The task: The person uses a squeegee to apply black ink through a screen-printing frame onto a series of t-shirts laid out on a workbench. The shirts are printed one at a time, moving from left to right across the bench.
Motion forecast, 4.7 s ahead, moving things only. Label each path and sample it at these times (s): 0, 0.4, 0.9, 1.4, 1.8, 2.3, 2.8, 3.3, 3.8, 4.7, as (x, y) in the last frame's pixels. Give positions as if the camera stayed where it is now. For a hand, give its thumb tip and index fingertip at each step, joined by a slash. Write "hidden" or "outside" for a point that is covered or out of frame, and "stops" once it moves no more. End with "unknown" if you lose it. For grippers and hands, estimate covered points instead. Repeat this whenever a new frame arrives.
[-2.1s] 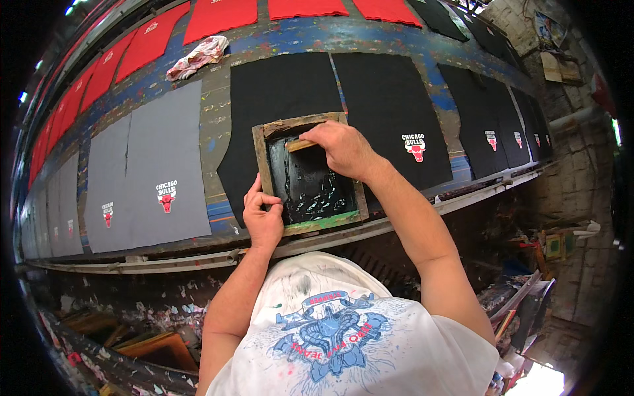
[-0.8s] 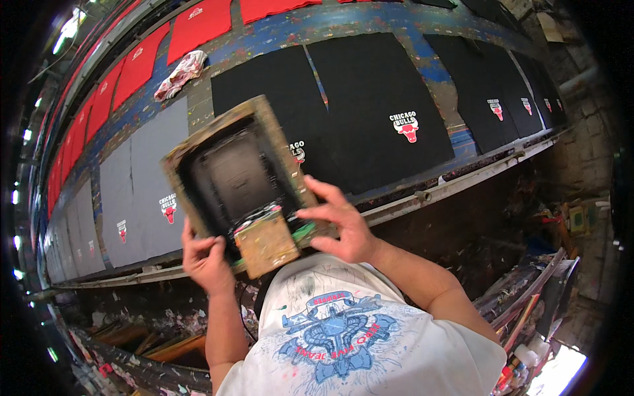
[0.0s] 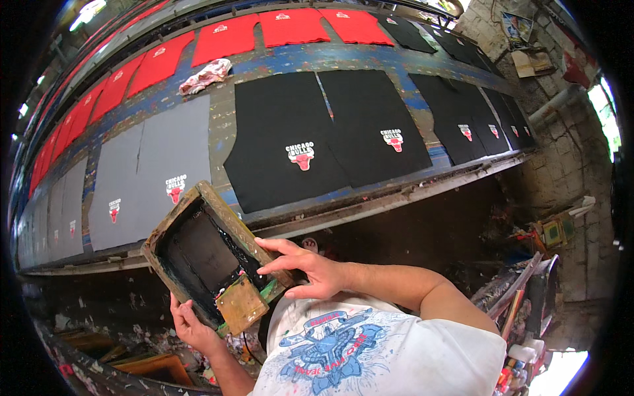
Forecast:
wooden screen-printing frame: (215, 257) (244, 257) (387, 198) (443, 171) (432, 144) (424, 70) (391, 136) (391, 148) stops
wooden squeegee: (241, 304) (270, 306) (401, 244) (453, 207) (442, 181) (434, 109) (405, 169) (406, 179) stops
left hand: (181, 304)/(190, 303) (204, 299)/(208, 297) (351, 233)/(349, 230) (424, 190)/(423, 185) (410, 162)/(409, 155) (389, 87)/(388, 66) (366, 162)/(367, 156) (370, 172)/(370, 169) stops
right hand: (289, 298)/(261, 271) (322, 303)/(298, 273) (437, 242)/(430, 217) (482, 208)/(472, 191) (476, 185)/(467, 167) (478, 117)/(463, 93) (438, 163)/(426, 149) (435, 172)/(425, 159) stops

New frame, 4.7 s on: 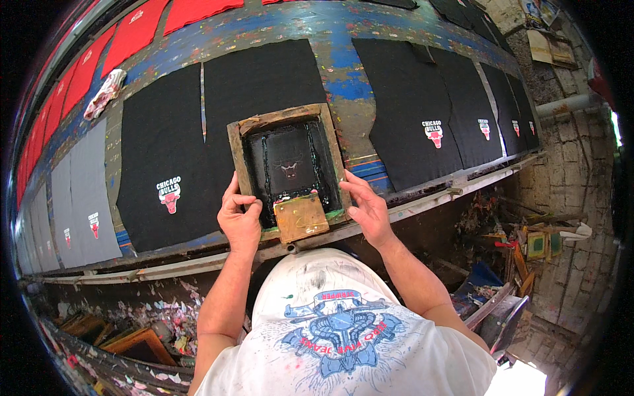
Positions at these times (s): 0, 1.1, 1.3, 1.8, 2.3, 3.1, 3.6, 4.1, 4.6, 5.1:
wooden screen-printing frame: (288, 170) (290, 171) (290, 172) (290, 171) (288, 170) (193, 213) (184, 235) (201, 238) (289, 241) (329, 198)
wooden squeegee: (300, 218) (292, 166) (283, 134) (297, 211) (300, 218) (211, 282) (206, 292) (227, 296) (315, 299) (345, 263)
left hand: (256, 201)/(254, 201) (252, 196)/(243, 173) (251, 194)/(244, 172) (252, 196)/(244, 173) (254, 204)/(245, 179) (151, 268)/(150, 255) (156, 279)/(160, 279) (169, 282)/(170, 279) (247, 297)/(240, 294) (268, 258)/(264, 249)
right hand: (349, 211)/(342, 183) (313, 164)/(293, 159) (303, 133)/(283, 127) (310, 222)/(292, 213) (335, 213)/(337, 180) (283, 293)/(251, 264) (267, 301)/(232, 275) (292, 304)/(259, 279) (382, 289)/(364, 270) (407, 257)/(397, 228)

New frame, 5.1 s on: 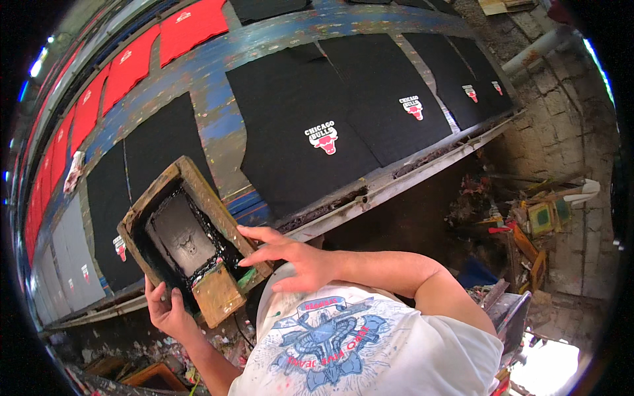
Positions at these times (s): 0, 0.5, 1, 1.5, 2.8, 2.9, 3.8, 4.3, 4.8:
wooden screen-printing frame: (193, 241) (277, 159) (321, 147) (324, 149) (324, 151) (324, 149) (320, 151) (327, 149) (325, 149)
wooden squeegee: (218, 296) (297, 210) (343, 190) (345, 190) (344, 193) (344, 190) (342, 182) (318, 121) (339, 170)
left hand: (174, 291)/(165, 284) (247, 204)/(240, 195) (297, 186)/(295, 181) (300, 185)/(297, 183) (299, 188)/(297, 184) (298, 186)/(297, 182) (299, 185)/(286, 167) (295, 174)/(288, 157) (296, 175)/(289, 158)
right hand: (277, 290)/(245, 264) (347, 196)/(337, 162) (388, 173)/(375, 156) (388, 173)/(376, 156) (389, 174)/(377, 154) (389, 172)/(377, 153) (360, 193)/(343, 184) (337, 123)/(317, 119) (360, 163)/(337, 162)

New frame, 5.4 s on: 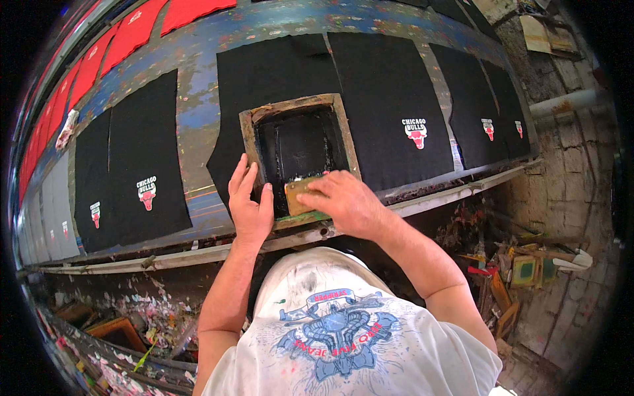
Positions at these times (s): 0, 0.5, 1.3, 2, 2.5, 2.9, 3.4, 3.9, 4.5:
wooden screen-printing frame: (301, 161) (300, 159) (214, 227) (215, 227) (234, 217) (328, 172) (406, 139) (399, 136) (411, 141)
wooden squeegee: (309, 195) (312, 208) (240, 285) (238, 283) (253, 279) (341, 239) (416, 188) (411, 186) (424, 185)
left hand: (266, 188)/(256, 163) (264, 191)/(263, 173) (166, 281)/(171, 268) (174, 267)/(185, 276) (195, 258)/(195, 262) (268, 226)/(265, 218) (360, 171)/(362, 161) (357, 171)/(360, 165) (379, 169)/(381, 168)
right hand: (327, 206)/(303, 195) (348, 200)/(351, 165) (303, 284)/(272, 255) (293, 291)/(267, 260) (315, 289)/(290, 256) (401, 241)/(386, 206) (449, 195)/(443, 166) (444, 189)/(439, 164) (455, 184)/(447, 164)

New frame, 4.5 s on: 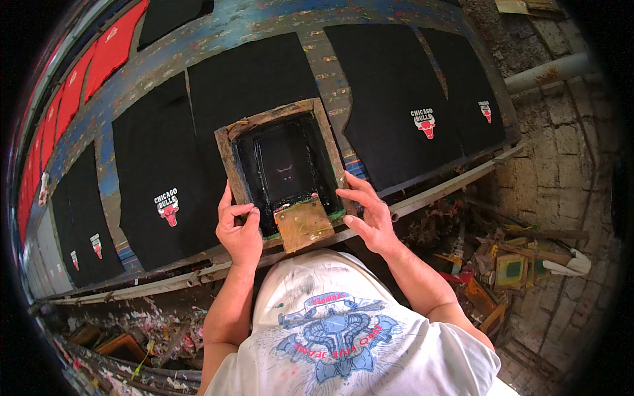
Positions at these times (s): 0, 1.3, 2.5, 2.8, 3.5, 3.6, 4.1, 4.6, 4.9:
wooden screen-printing frame: (283, 172) (284, 171) (285, 169) (288, 173) (287, 173) (287, 173) (285, 171) (283, 171) (221, 202)
wooden squeegee: (303, 224) (303, 221) (298, 218) (281, 169) (287, 185) (278, 152) (296, 217) (301, 224) (250, 270)
left hand: (253, 208)/(251, 210) (255, 206)/(253, 209) (254, 207)/(242, 188) (251, 203)/(242, 181) (251, 201)/(244, 180) (250, 201)/(244, 181) (253, 202)/(239, 179) (249, 206)/(248, 198) (188, 262)/(180, 257)
right hand: (345, 220)/(339, 192) (345, 218)/(340, 187) (315, 228)/(294, 217) (303, 165)/(281, 161) (316, 179)/(288, 176) (305, 152)/(278, 147) (313, 227)/(290, 216) (330, 210)/(337, 169) (305, 272)/(282, 234)

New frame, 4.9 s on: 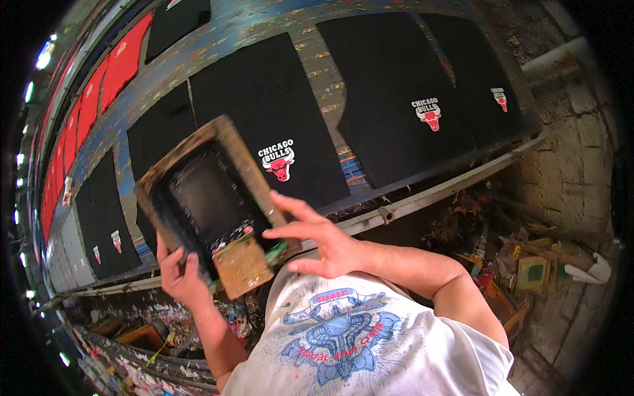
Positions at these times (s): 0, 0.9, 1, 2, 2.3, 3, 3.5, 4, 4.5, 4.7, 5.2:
wooden screen-printing frame: (217, 202) (246, 313) (265, 317) (424, 168) (462, 81) (424, 123) (422, 126) stops
wooden squeegee: (243, 265) (293, 340) (310, 343) (459, 224) (497, 143) (447, 166) (443, 167) (443, 166) (446, 164) (446, 164) (439, 132)
left hand: (192, 256)/(183, 251) (241, 352)/(242, 345) (254, 354)/(251, 346) (371, 233)/(364, 229) (396, 140)/(394, 118) (396, 157)/(399, 151) (395, 156)/(395, 154) stops
right hand: (292, 270)/(268, 232) (331, 327)/(288, 317) (348, 331)/(309, 323) (497, 213)/(480, 179) (531, 142)/(508, 96) (472, 159)/(466, 129) (469, 158)/(463, 130) (470, 159)/(463, 130) (467, 166)/(467, 142) (460, 183)/(452, 168) (455, 129)/(440, 124)

